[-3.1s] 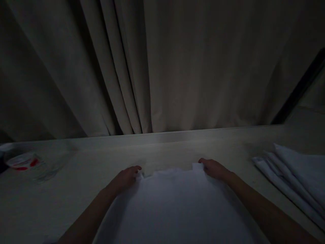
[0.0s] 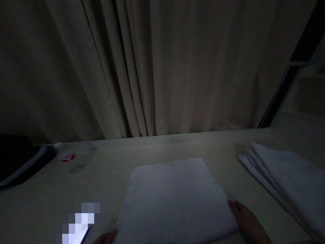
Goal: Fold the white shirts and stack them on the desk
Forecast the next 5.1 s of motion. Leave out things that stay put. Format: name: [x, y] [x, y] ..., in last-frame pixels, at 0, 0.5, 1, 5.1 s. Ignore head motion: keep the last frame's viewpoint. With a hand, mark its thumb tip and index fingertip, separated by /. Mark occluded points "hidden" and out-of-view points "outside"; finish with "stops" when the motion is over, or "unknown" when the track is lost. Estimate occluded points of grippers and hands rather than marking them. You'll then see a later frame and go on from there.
white collared shirt: [174, 200] [175, 210] [180, 221] outside
right hand: [229, 203]/[229, 210] [244, 228]/[240, 230] outside [137, 196]/[139, 191]

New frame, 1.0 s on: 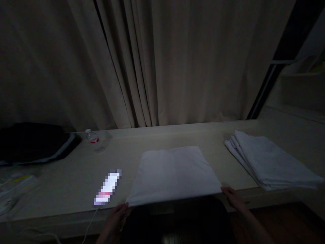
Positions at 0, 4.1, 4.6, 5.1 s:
white collared shirt: [174, 174] [171, 194] [169, 193] [170, 187]
right hand: [223, 187]/[222, 192] [146, 164]/[147, 162] [146, 161]/[147, 161] [187, 153]/[187, 153]

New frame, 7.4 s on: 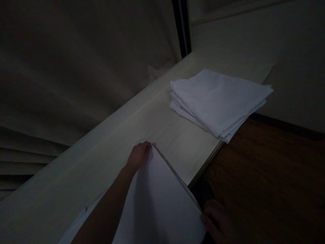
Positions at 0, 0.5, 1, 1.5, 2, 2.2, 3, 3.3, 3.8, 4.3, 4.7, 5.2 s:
white collared shirt: [145, 210] [136, 220] [129, 241] [125, 232] [124, 238] [126, 236] [125, 234] [126, 233] [119, 238] [125, 233] [123, 243] outside
left hand: [151, 146]/[151, 147] [153, 147]/[153, 149] outside/[55, 243] [77, 232]/[81, 226] [70, 233]/[75, 234] [73, 232]/[75, 230] [70, 226]/[76, 228] [71, 227]/[78, 228] [64, 228]/[69, 222] [93, 233]/[86, 221] [81, 242]/[77, 227] outside
right hand: [201, 216]/[203, 223] [202, 213]/[209, 220] [181, 180]/[182, 176] [134, 167]/[136, 162] [137, 170]/[136, 167] [138, 169]/[138, 167] [135, 166]/[138, 164] [135, 164]/[140, 164] [128, 168]/[129, 164] [115, 197]/[117, 185] [114, 200]/[114, 186] [197, 207]/[200, 200]

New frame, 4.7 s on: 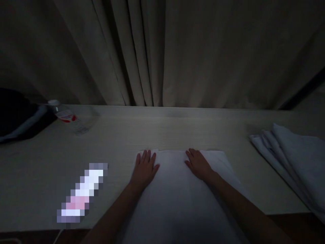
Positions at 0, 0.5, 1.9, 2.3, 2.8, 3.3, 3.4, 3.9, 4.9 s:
white collared shirt: [183, 195] [188, 203] [191, 211] [189, 211] [192, 208] [193, 211] [193, 211] [195, 214] [190, 212]
left hand: [158, 166]/[155, 155] outside outside outside outside outside/[118, 242] outside outside outside
right hand: [187, 161]/[187, 152] [272, 237]/[260, 234] [286, 243]/outside outside outside [274, 243]/[262, 240] [273, 238]/[260, 238] [278, 243]/[264, 237] [275, 236]/[267, 234]

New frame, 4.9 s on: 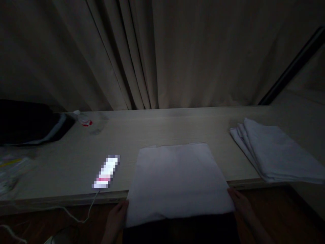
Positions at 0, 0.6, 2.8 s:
white collared shirt: [178, 181] [178, 180] [167, 184]
right hand: [229, 190]/[227, 191] [229, 189]/[227, 193] [141, 161]/[136, 160]

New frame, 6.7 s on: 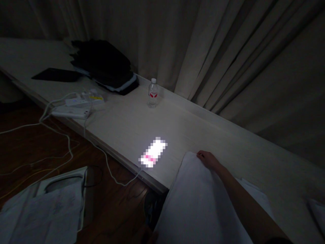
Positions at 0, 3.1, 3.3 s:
white collared shirt: [211, 210] [257, 221] [260, 225]
right hand: [198, 155]/[197, 157] outside outside

